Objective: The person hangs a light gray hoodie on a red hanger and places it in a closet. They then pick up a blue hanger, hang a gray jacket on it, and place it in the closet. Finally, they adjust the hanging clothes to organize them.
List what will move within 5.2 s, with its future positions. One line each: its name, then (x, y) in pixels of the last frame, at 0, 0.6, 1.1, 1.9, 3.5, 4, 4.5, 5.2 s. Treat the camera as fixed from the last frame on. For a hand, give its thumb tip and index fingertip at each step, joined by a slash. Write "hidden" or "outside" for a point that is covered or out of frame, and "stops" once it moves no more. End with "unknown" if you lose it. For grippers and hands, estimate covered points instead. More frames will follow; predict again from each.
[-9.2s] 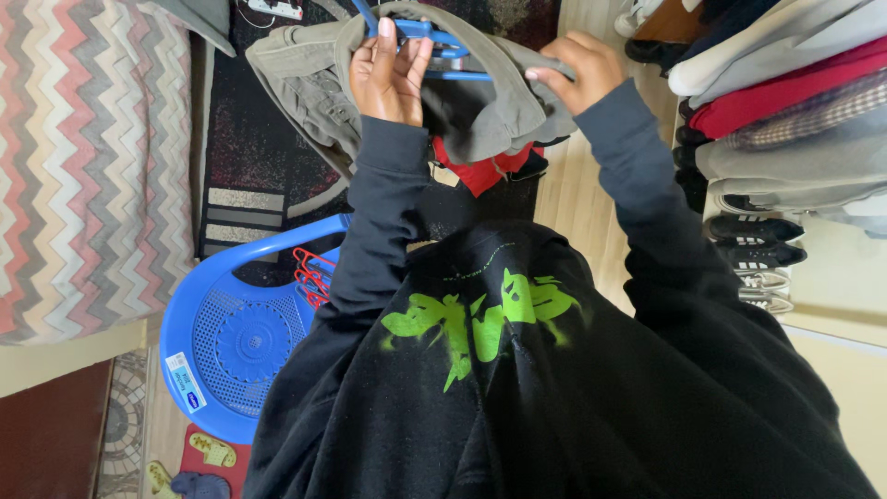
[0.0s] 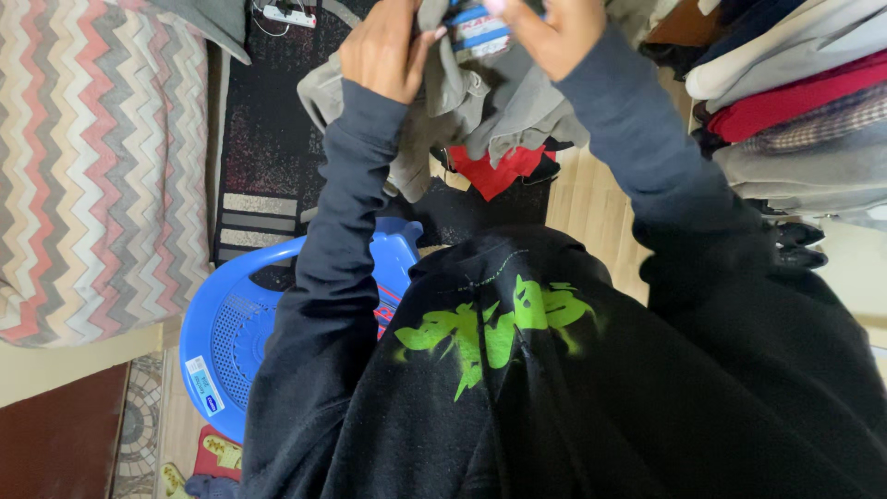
gray jacket: (464, 97) (462, 89) (454, 89) (439, 96) (438, 96) (451, 102) (452, 93) (448, 84)
blue plastic hanger: (475, 25) (465, 22) (436, 26) (433, 34) (428, 31) (437, 34) (437, 25) (412, 26)
left hand: (437, 27)/(415, 1) (408, 27)/(384, 8) (378, 26)/(354, 14) (372, 36)/(346, 23) (366, 44)/(340, 34) (382, 48)/(354, 35) (377, 48)/(353, 34) (361, 66)/(332, 40)
right hand: (511, 7)/(513, 5) (528, 8)/(537, 18) unknown

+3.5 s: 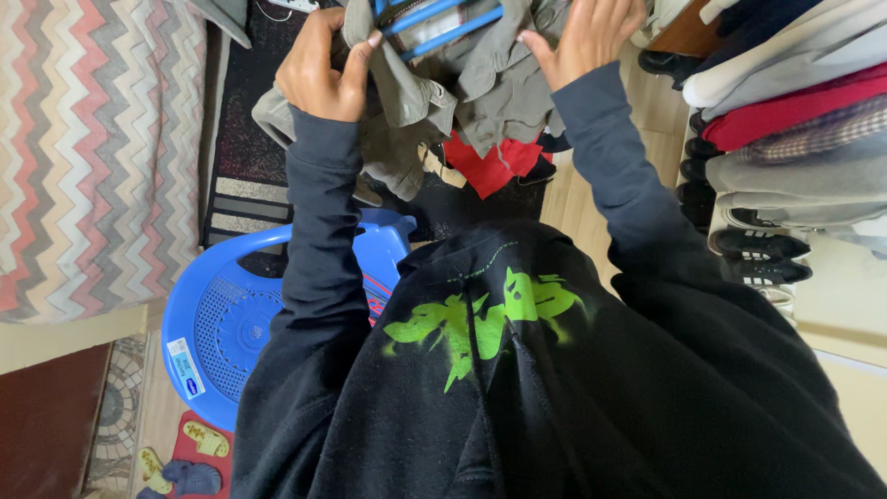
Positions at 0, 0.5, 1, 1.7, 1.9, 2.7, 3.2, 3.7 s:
gray jacket: (443, 90) (459, 97) (458, 88) (455, 79) (456, 59) (522, 38) (699, 40) (855, 90)
blue plastic hanger: (437, 22) (448, 26) (446, 17) (421, 16) (425, 7) outside outside outside
left hand: (373, 32)/(347, 20) (391, 37)/(362, 22) (385, 37)/(361, 21) (366, 54)/(337, 26) (359, 54)/(327, 37) outside outside outside

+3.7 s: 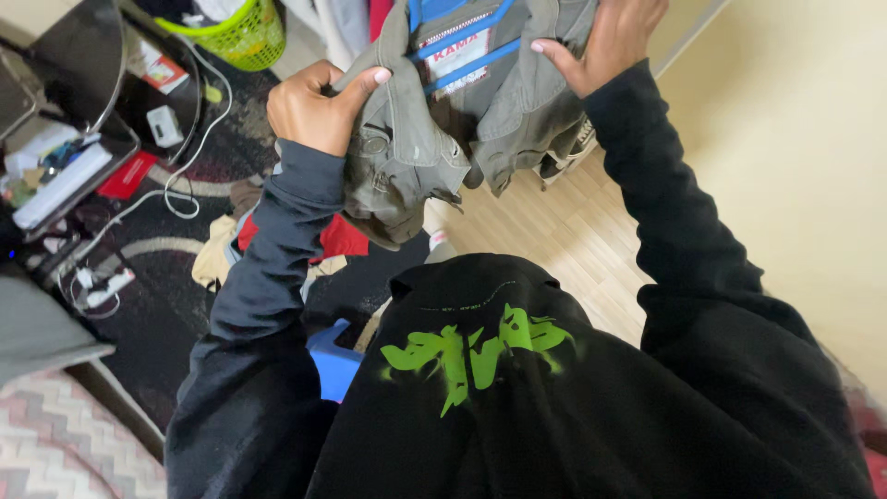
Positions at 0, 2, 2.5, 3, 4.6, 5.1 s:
gray jacket: (457, 132) hidden hidden outside outside outside
blue plastic hanger: (460, 35) hidden hidden outside hidden hidden

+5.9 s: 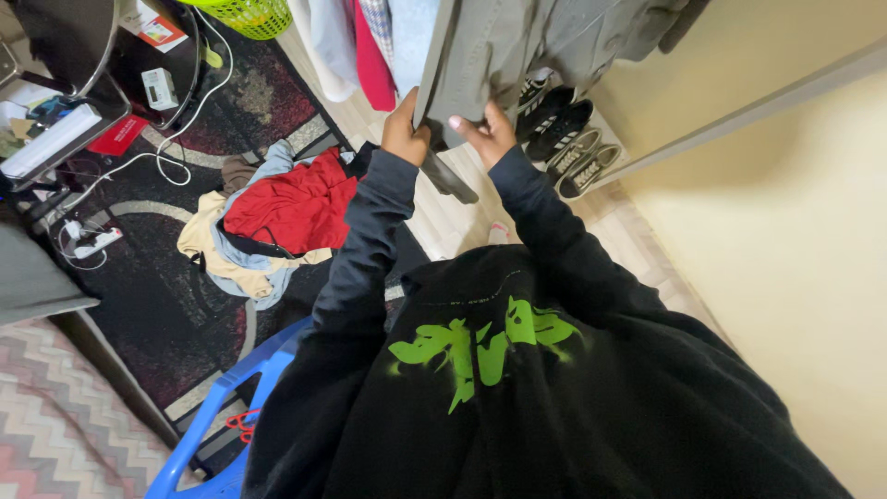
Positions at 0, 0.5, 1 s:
gray jacket: (485, 62) (454, 102) (452, 108)
left hand: (421, 125)/(428, 87) (406, 125)/(403, 123) (394, 112)/(397, 124)
right hand: (457, 121)/(462, 94) (470, 113)/(477, 95) (470, 128)/(473, 114)

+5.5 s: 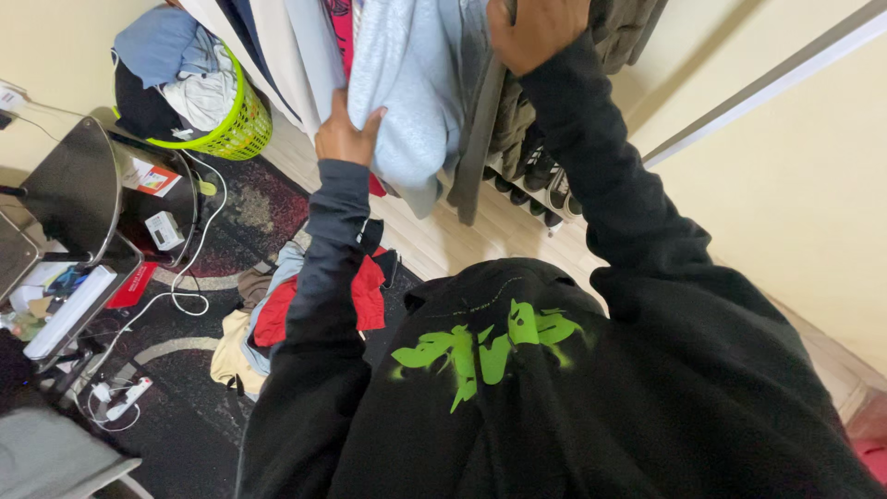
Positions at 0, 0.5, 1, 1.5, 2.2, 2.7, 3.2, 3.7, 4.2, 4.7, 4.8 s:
gray jacket: hidden hidden (537, 109) (551, 87) (531, 74) (524, 96) (522, 106) (518, 104) (509, 130) (485, 136) (485, 139)
light gray hoodie: (413, 90) (419, 97) (471, 88) (494, 54) (467, 74) stops
left hand: (384, 109)/(350, 90) (385, 147)/(360, 140) (455, 151)/(430, 131) (496, 52)/(461, 22) (489, 136)/(472, 102) (478, 153)/(475, 143) (475, 151)/(473, 157) (467, 170)/(467, 169) (488, 195)/(482, 185) (477, 173)/(472, 162) (480, 179)/(473, 166)

